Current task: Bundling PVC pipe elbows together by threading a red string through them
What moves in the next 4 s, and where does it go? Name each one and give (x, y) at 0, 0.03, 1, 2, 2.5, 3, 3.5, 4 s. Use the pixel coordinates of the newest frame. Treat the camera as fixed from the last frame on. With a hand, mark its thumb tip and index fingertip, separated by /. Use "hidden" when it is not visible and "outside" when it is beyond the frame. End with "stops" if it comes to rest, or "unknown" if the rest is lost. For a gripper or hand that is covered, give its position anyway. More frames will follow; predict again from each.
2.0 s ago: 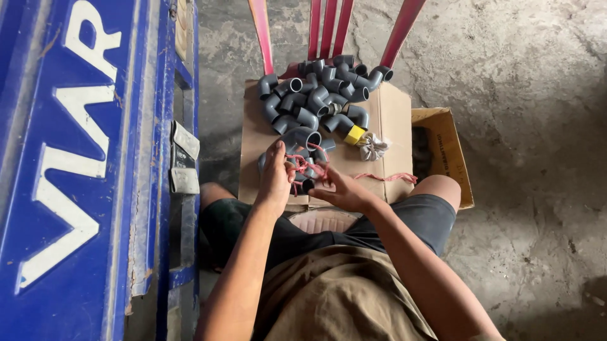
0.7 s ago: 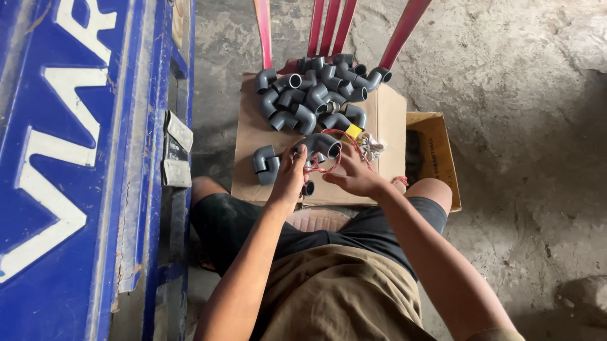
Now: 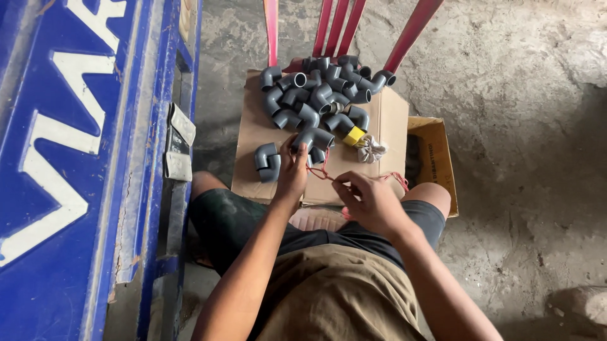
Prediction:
red plastic string: (327, 176) (328, 175) (365, 135) (372, 129) (361, 103) (367, 157) (309, 176) (277, 158)
gray PVC elbow: (312, 137) (312, 137) (354, 146) (355, 163) (338, 125) (333, 122) (330, 129) (327, 136)
left hand: (303, 145)/(296, 137) (304, 145)/(297, 137) (346, 165)/(345, 139) (334, 159)/(341, 149) (312, 141)/(319, 140) (367, 189)/(375, 202) (292, 107)/(319, 104) (219, 103)/(235, 89)
right hand: (337, 189)/(334, 185) (341, 186)/(338, 182) (385, 129)/(383, 130) (385, 125)/(383, 129) (381, 104)/(366, 101) (375, 83)/(362, 73) (334, 118)/(318, 114) (372, 204)/(363, 212)

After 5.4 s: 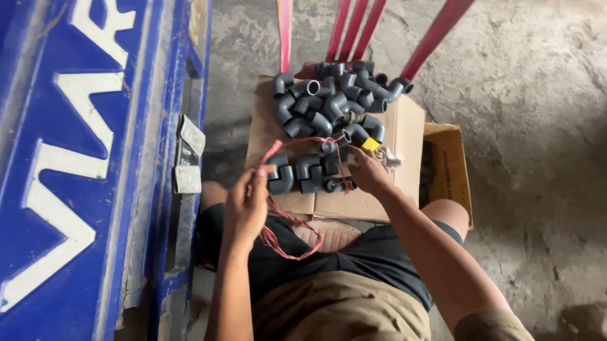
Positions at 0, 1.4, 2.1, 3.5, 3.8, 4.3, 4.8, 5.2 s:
red plastic string: (272, 208) (336, 221) (334, 235) (373, 167) (398, 172) (422, 145) (405, 196) (454, 175)
gray PVC elbow: (336, 159) (366, 191) (350, 208) (337, 162) (349, 146) (320, 135) (346, 142) (358, 137)
left hand: (262, 171)/(275, 170) (341, 219)/(343, 219) (329, 222)/(332, 210) (323, 158)/(322, 142) (336, 149)/(334, 132) (308, 134)/(312, 120) (329, 140)/(335, 131) (338, 136)/(341, 144)
right hand: (348, 165)/(349, 147) (373, 199)/(386, 192) (357, 214)/(366, 201) (434, 185)/(425, 174) (401, 179)/(447, 148) (485, 160)/(502, 138) (398, 149)/(394, 149) (475, 98)/(456, 105)

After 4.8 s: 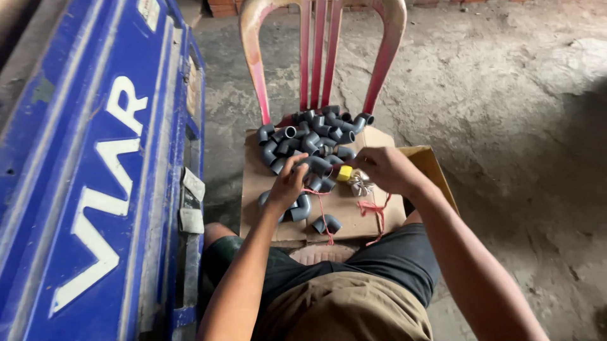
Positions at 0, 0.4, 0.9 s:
red plastic string: (372, 201) (393, 171) (401, 142)
gray PVC elbow: (316, 166) (327, 162) (333, 148)
left hand: (304, 168)/(309, 161) (312, 164)/(318, 172) (316, 154)/(319, 164)
right hand: (356, 164)/(355, 165) (388, 113)/(381, 121) (421, 98)/(408, 99)

